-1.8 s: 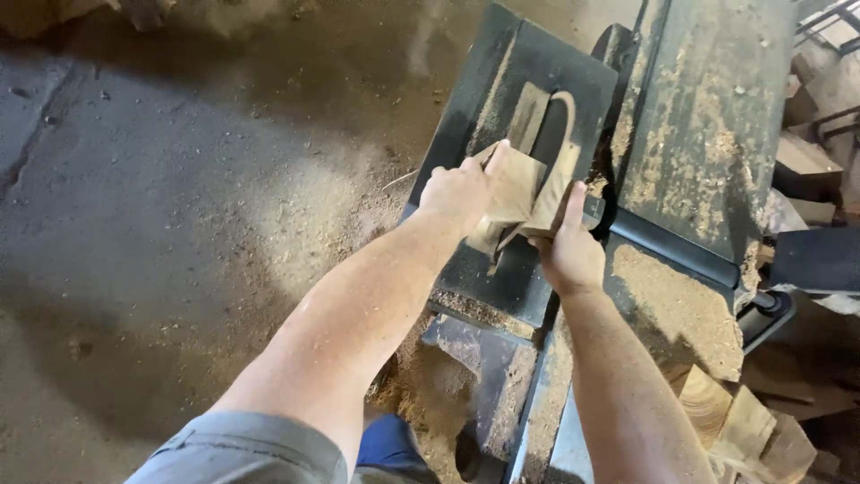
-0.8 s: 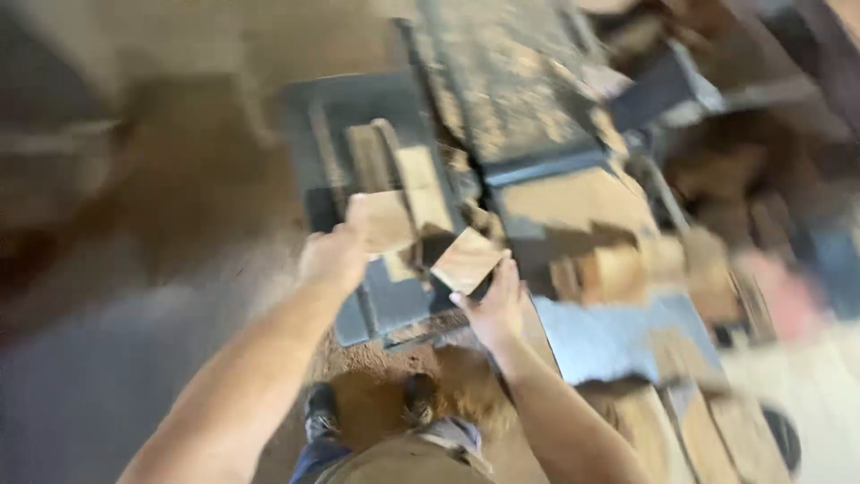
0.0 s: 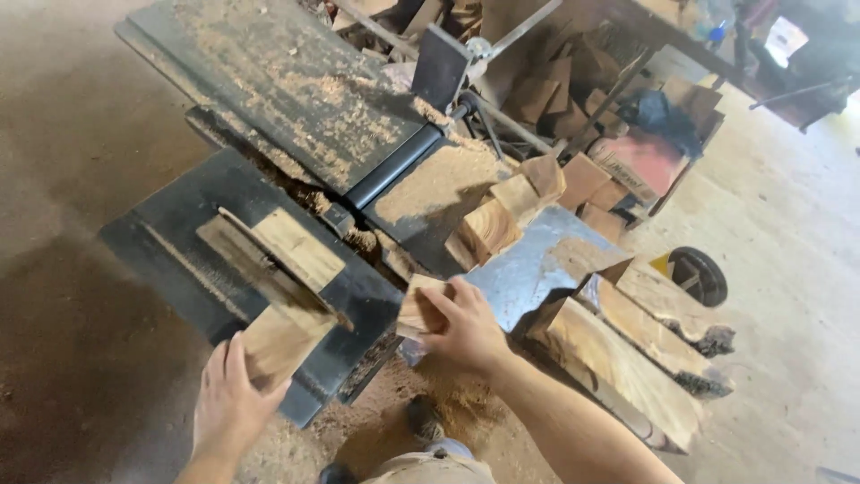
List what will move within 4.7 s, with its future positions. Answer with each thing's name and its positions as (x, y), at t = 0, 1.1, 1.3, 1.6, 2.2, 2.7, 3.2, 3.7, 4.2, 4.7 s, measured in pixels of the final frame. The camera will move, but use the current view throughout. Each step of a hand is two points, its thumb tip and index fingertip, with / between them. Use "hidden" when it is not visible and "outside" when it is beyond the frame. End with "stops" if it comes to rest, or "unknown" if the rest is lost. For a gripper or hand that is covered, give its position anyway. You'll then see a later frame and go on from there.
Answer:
pale wooden cube: (425, 307) (550, 172) stops
wooden block with reddish grain: (279, 343) (300, 363) (331, 385) (365, 344) (371, 317) (368, 316) (365, 313) (365, 322) (360, 322) (354, 319)
left hand: (292, 385)/(235, 335) (329, 394)/(275, 369) (358, 411)/(311, 393) (383, 377)/(325, 352) (377, 351)/(346, 335) (378, 345)/(347, 331) (375, 347)/(345, 333) (373, 359)/(345, 341) (364, 359)/(345, 347) (363, 348)/(340, 342)
right hand: (420, 340)/(425, 288) (543, 187)/(562, 165) (488, 275)/(473, 250) (418, 356)/(393, 325) (403, 324)/(390, 300) (403, 319)/(387, 299) (398, 319)/(383, 292) (407, 322)/(368, 290) (405, 324)/(365, 293) (382, 336)/(358, 286)

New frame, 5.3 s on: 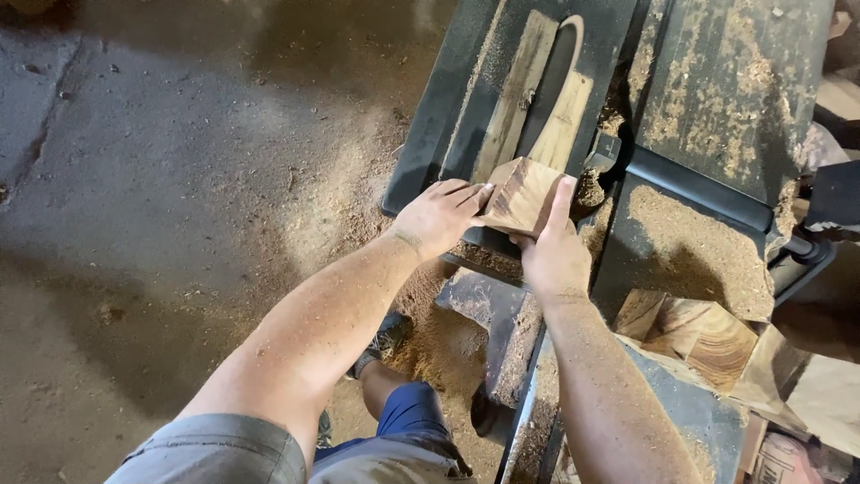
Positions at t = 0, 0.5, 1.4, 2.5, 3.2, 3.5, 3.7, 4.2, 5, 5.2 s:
wooden block with reddish grain: (524, 196) (525, 190) (528, 179) (531, 168) (535, 167) (534, 164) (536, 163) (538, 160) (542, 153) (544, 149)
left hand: (490, 223)/(487, 191) (491, 214)/(488, 185) (495, 204)/(493, 178) (498, 192)/(496, 167) (498, 189)/(496, 163) (497, 186)/(494, 161) (498, 182)/(495, 158) (499, 178)/(497, 155) (503, 173)/(501, 146) (504, 169)/(504, 141)
right hand: (513, 238)/(570, 180) (515, 230)/(571, 172) (518, 219)/(573, 161) (520, 207)/(576, 148) (523, 203)/(579, 142) (519, 200)/(577, 140) (518, 199)/(576, 138) (521, 196)/(579, 136) (525, 187)/(582, 125) (526, 183)/(584, 121)

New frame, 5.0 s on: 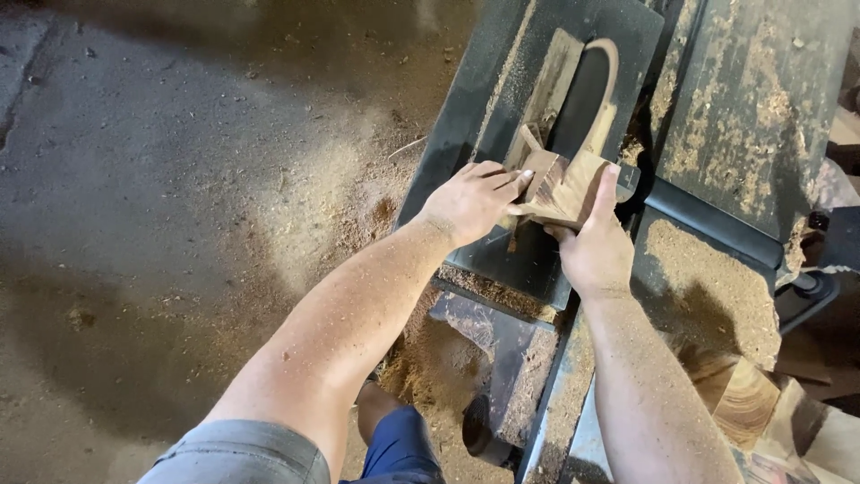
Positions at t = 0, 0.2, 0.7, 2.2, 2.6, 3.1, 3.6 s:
wooden block with reddish grain: (567, 190) (569, 185) (582, 175) (577, 259) (575, 266) stops
small wooden offcut: hidden hidden (546, 159) (539, 132) (539, 132) (527, 128) (431, 290)
left hand: (526, 211)/(525, 181) (527, 207)/(528, 176) (532, 197)/(534, 168) (523, 128)/(525, 102) (543, 162)/(548, 104) (537, 166)/(528, 129) (459, 239)/(462, 246)
right hand: (548, 227)/(616, 167) (550, 223)/(618, 162) (554, 210)/(623, 149) (537, 273)/(609, 262) (538, 297)/(593, 286) (546, 311)/(582, 300) (451, 297)/(441, 311)

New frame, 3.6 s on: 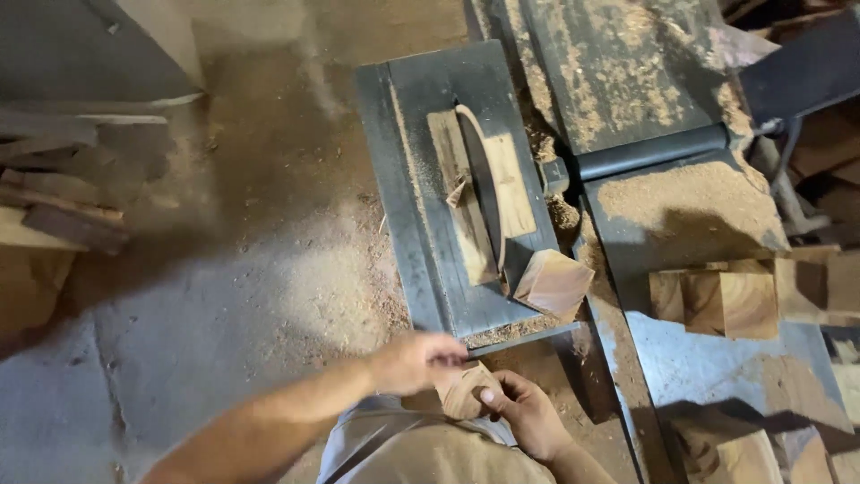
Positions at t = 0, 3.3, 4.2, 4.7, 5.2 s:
small wooden offcut: (466, 390) hidden outside outside hidden
right hand: (482, 389)/(482, 398) outside/(754, 429) outside outside outside

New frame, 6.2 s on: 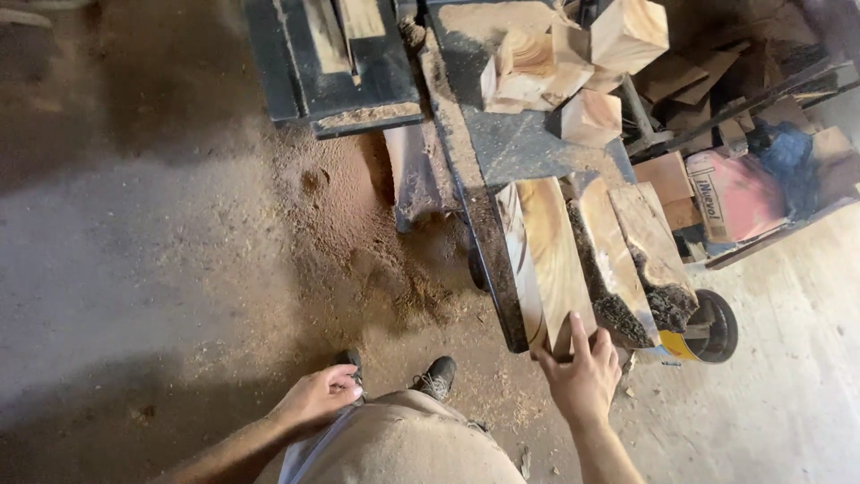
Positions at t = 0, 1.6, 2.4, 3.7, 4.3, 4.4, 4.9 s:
long squared wooden beam: (547, 266) (509, 285) (261, 187) (317, 94) (319, 82) stops
left hand: (358, 393)/(355, 368) (527, 308)/(486, 253) (292, 216)/(289, 128) (274, 88)/(267, 13) (291, 87)/(273, 22) (291, 87)/(275, 19) (291, 86)/(278, 13)
right hand: (534, 349)/(576, 312) (534, 355)/(551, 341) (333, 208)/(357, 157) (384, 90)/(392, 63) (401, 82)/(405, 51) stops

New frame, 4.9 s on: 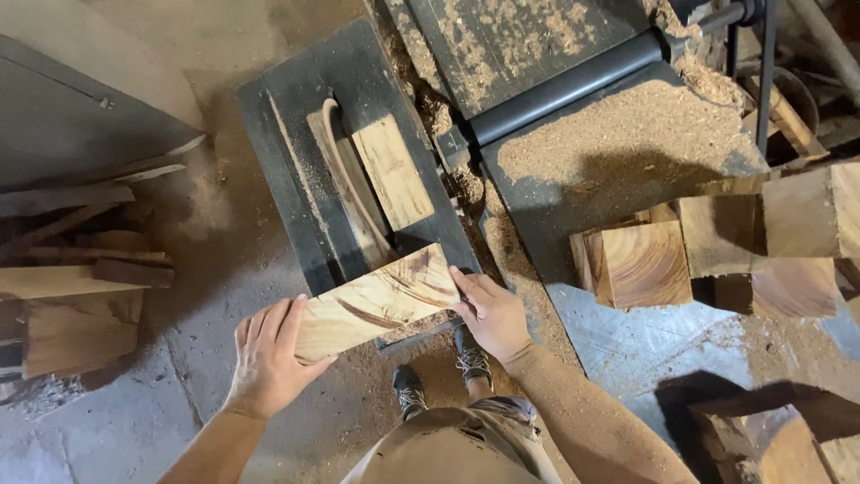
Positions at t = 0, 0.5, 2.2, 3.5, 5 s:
long squared wooden beam: (364, 307) (334, 324) (579, 454) (310, 331) (303, 299)
left hand: (333, 359)/(301, 297) (360, 363)/(327, 313) (425, 349)/(423, 323) (316, 356)/(310, 317) (299, 343)/(296, 288)
right hand: (454, 299)/(454, 268) (431, 321)/(432, 265) unknown

